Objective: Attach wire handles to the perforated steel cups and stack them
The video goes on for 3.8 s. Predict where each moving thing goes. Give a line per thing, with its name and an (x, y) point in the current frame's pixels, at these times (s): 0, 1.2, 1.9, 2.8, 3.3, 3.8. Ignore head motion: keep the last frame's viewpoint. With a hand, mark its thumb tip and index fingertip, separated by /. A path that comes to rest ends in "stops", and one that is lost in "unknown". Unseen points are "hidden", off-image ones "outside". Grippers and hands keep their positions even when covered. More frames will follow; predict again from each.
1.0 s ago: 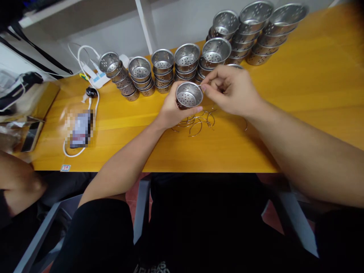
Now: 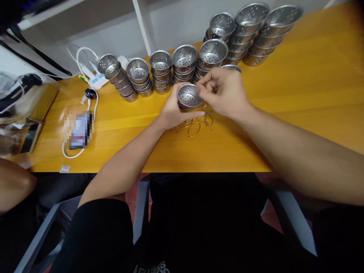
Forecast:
curved wire handle: (196, 88) (190, 98) stops
left hand: (201, 111)/(191, 81) (196, 111)/(190, 90) (196, 109)/(190, 87) (193, 108)/(186, 85) stops
right hand: (185, 87)/(199, 91) (186, 104)/(198, 97) (185, 102)/(192, 96) (191, 102)/(190, 99) (193, 105)/(192, 103) (192, 111)/(192, 102)

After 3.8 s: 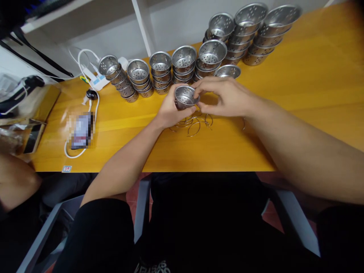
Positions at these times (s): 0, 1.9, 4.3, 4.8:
perforated steel cup: (186, 98) (236, 63) (231, 65) (231, 65)
left hand: (195, 109)/(187, 87) (190, 108)/(190, 88) (195, 104)/(179, 68) (202, 114)/(200, 83)
right hand: (193, 111)/(192, 102) (221, 79)/(233, 61) unknown

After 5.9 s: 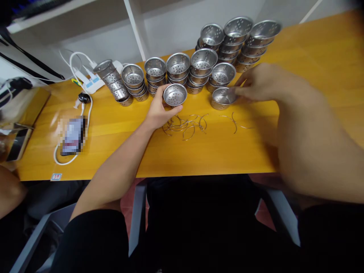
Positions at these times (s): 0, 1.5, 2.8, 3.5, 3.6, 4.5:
perforated steel cup: (223, 99) (233, 96) stops
curved wire handle: hidden (189, 124) (196, 96) (195, 96) (193, 96) (197, 89)
left hand: (181, 107)/(173, 85) (178, 105)/(169, 86) (184, 108)/(174, 87) (188, 112)/(178, 89) (188, 112)/(178, 88) (185, 111)/(175, 85)
right hand: (233, 92)/(238, 93) (184, 133)/(184, 121) (190, 99)/(193, 98) (190, 98)/(194, 96) (190, 100)/(192, 97) (192, 87)/(198, 92)

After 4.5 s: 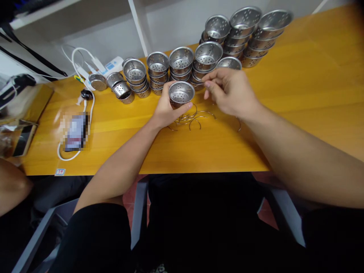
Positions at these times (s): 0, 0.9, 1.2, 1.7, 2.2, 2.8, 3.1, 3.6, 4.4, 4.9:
perforated steel cup: (181, 95) (186, 97) (186, 98) (183, 97) (184, 97) (182, 95) (182, 94) (183, 94) (232, 61) (233, 62)
curved wire handle: (200, 85) (192, 89) (191, 89) (187, 99) (187, 98) (190, 93) (186, 94) (184, 94) hidden hidden
left hand: (187, 108)/(177, 81) (195, 114)/(183, 84) (195, 114)/(184, 84) (190, 110)/(184, 86) (190, 110)/(184, 85) (188, 107)/(181, 84) (187, 106)/(179, 81) (188, 108)/(181, 78) (187, 101)/(181, 84) (186, 102)/(183, 86)
right hand: (195, 83)/(201, 88) (185, 88)/(190, 91) (184, 87)/(189, 90) (186, 106)/(192, 99) (185, 109)/(194, 99) (185, 96)/(190, 90) (187, 101)/(189, 96) (184, 109)/(186, 102) (232, 73)/(233, 68) (230, 77)/(235, 49)

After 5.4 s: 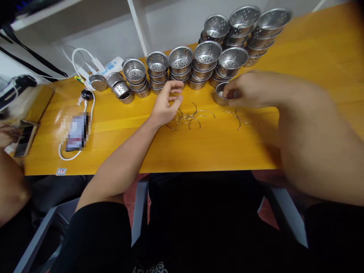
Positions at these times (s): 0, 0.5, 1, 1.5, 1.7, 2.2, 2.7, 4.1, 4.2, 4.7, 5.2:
perforated steel cup: (224, 94) (183, 95) (180, 95) (180, 94) (179, 93) (174, 88) (175, 90) (178, 89) (179, 91) (182, 95) (190, 101)
curved wire handle: hidden hidden hidden (187, 118) (187, 117) (196, 110) (195, 103) (201, 83) (200, 83) (206, 95) (200, 91)
left hand: (183, 98)/(182, 86) (194, 110)/(185, 80) (190, 96)/(183, 89) (190, 96)/(184, 88) (188, 95)/(181, 85) (183, 92)/(175, 80) (182, 100)/(174, 77) (185, 97)/(176, 73) (187, 99)/(179, 76) (192, 106)/(181, 80) (198, 121)/(191, 85)
right hand: (228, 104)/(229, 102) (191, 105)/(185, 104) (194, 122)/(189, 118) (190, 114)/(190, 119) (189, 113)/(191, 118) (200, 112)/(204, 111) (195, 105)/(199, 104) (195, 88)/(195, 86) (195, 86)/(197, 85) (192, 86)/(202, 84) (186, 88)/(195, 89)

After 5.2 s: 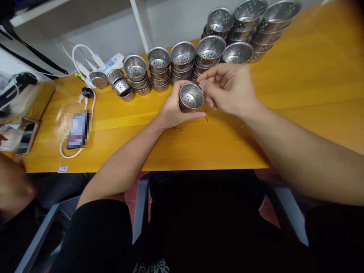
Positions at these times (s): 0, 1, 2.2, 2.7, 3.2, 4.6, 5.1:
curved wire handle: (201, 88) (198, 87) (191, 101) (190, 99) (189, 99) (188, 95) hidden
left hand: (199, 118)/(192, 82) (205, 118)/(194, 88) (198, 110)/(192, 90) (198, 109)/(191, 90) (198, 109)/(191, 90) (198, 107)/(187, 81) (192, 104)/(184, 77)
right hand: (187, 85)/(196, 86) (184, 80)/(192, 81) (192, 106)/(199, 96) (188, 106)/(197, 97) (190, 107)/(197, 99) (188, 114)/(191, 104) unknown

